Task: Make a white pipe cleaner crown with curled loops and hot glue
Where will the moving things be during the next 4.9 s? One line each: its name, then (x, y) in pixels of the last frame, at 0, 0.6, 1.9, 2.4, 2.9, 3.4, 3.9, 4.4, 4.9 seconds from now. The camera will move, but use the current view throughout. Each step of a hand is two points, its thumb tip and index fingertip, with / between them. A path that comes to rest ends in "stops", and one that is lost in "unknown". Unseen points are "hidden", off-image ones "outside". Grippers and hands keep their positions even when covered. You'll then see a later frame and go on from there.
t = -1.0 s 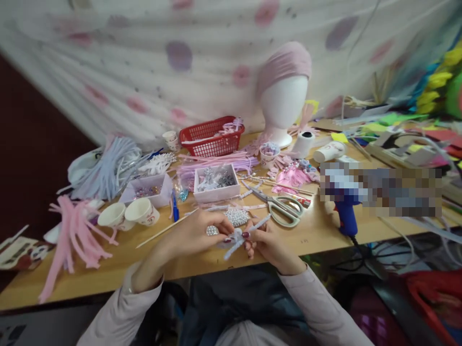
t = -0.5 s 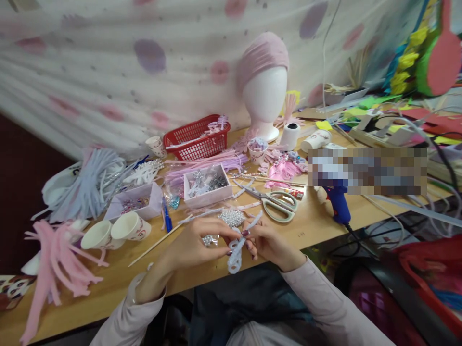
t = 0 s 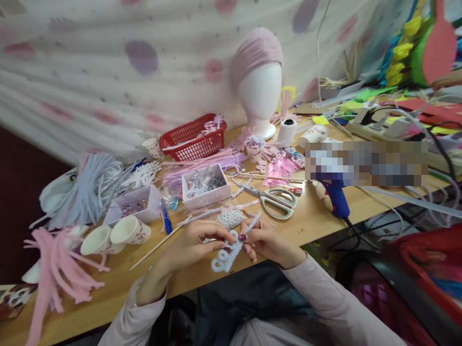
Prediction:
curled white pipe cleaner piece: (226, 257) (221, 246) (166, 247) stops
straight white pipe cleaner strip: (252, 224) (251, 223) (227, 209) (226, 232) (235, 245) (276, 231) (257, 227) (266, 220) (275, 224)
left hand: (229, 243)/(235, 244) (217, 232)/(219, 230) (211, 227)/(216, 218) unknown
right hand: (240, 239)/(244, 240) (238, 234)/(243, 236) (207, 218)/(212, 224) (210, 235)/(194, 233) (219, 250)/(199, 231) (257, 229)/(236, 199) (250, 222)/(230, 190) (256, 215)/(237, 191) (264, 218)/(242, 197)

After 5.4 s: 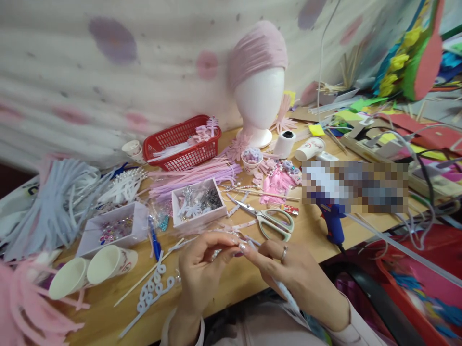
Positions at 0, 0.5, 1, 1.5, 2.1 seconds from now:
straight white pipe cleaner strip: (284, 292) (266, 310) (253, 321) (237, 329) (247, 322)
left hand: (237, 244)/(234, 246) (216, 254)/(217, 263) (199, 263)/(197, 272) (174, 261)/(174, 266) (200, 262)/(196, 262)
right hand: (266, 259)/(237, 244) (249, 267)/(217, 254) (239, 271)/(201, 263) (232, 273)/(187, 272) (230, 277)/(193, 264)

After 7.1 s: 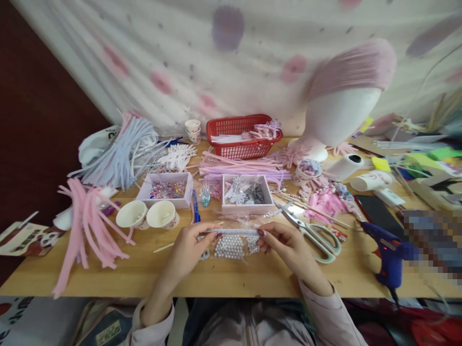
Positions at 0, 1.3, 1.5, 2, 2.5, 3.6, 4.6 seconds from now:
curled white pipe cleaner piece: (205, 254) (205, 254) (205, 254) (205, 254) (205, 254) (164, 236) (179, 233)
curled white pipe cleaner piece: (155, 276) (155, 276) (155, 276) (155, 276) (155, 276) (149, 243) (150, 245)
straight white pipe cleaner strip: (236, 232) (226, 231) (222, 234) (159, 241) (156, 236) stops
left hand: (213, 233)/(221, 231) (201, 222)/(197, 216) (199, 227)/(195, 219) (139, 251)/(136, 252) (166, 255)/(166, 249) (146, 246)/(153, 236) (234, 254)/(217, 220)
right hand: (260, 231)/(258, 236) (252, 244)/(251, 232) (249, 242)/(247, 239) (248, 237)/(253, 245) (257, 236)/(266, 261) (261, 237)/(264, 257) (291, 235)/(313, 206)

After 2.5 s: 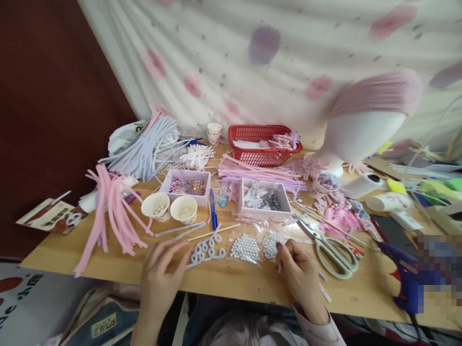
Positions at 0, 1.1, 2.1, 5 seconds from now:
curled white pipe cleaner piece: (211, 247) (186, 229) (204, 230) (204, 230)
curled white pipe cleaner piece: (197, 256) (176, 233) (181, 239) (181, 239)
left hand: (186, 248)/(186, 242) (166, 236)/(172, 228) (250, 256)/(239, 220) (264, 259)/(270, 253)
right hand: (278, 241)/(284, 267) (281, 243)/(282, 263) (310, 245)/(335, 219) unknown

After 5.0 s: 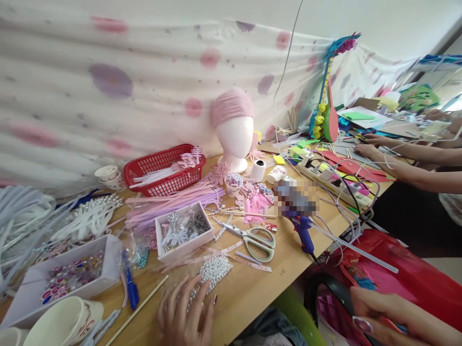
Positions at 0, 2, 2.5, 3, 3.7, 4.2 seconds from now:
left hand: (205, 295)/(206, 286) (191, 302)/(189, 290) (187, 305)/(188, 278) (168, 306)/(167, 280) (171, 302)/(164, 279) (187, 291)/(182, 270)

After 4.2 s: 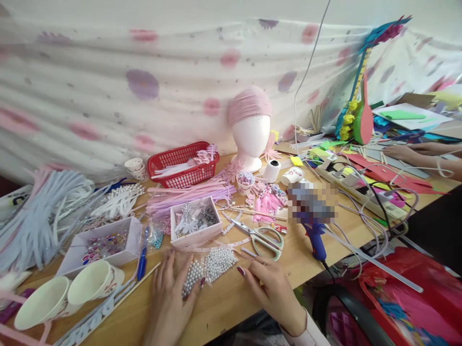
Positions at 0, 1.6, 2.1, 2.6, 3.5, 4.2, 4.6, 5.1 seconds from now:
short white pipe cleaner piece: (248, 253) (248, 253) (248, 253) (248, 253) (248, 253) (245, 245) (220, 258) (172, 264)
left hand: (193, 276)/(190, 257) (181, 287)/(189, 280) (184, 291)/(191, 283) (154, 293)/(150, 280) (224, 266)/(236, 254) (236, 245)/(244, 249) (209, 263)/(215, 257) (161, 265)/(172, 258)
right hand: (245, 267)/(256, 290) (349, 256)/(370, 262) (348, 200)/(337, 195) (300, 242)/(297, 237) (260, 229)/(259, 225) (250, 247)/(248, 257) (223, 257)/(240, 274) (222, 251)/(238, 269)

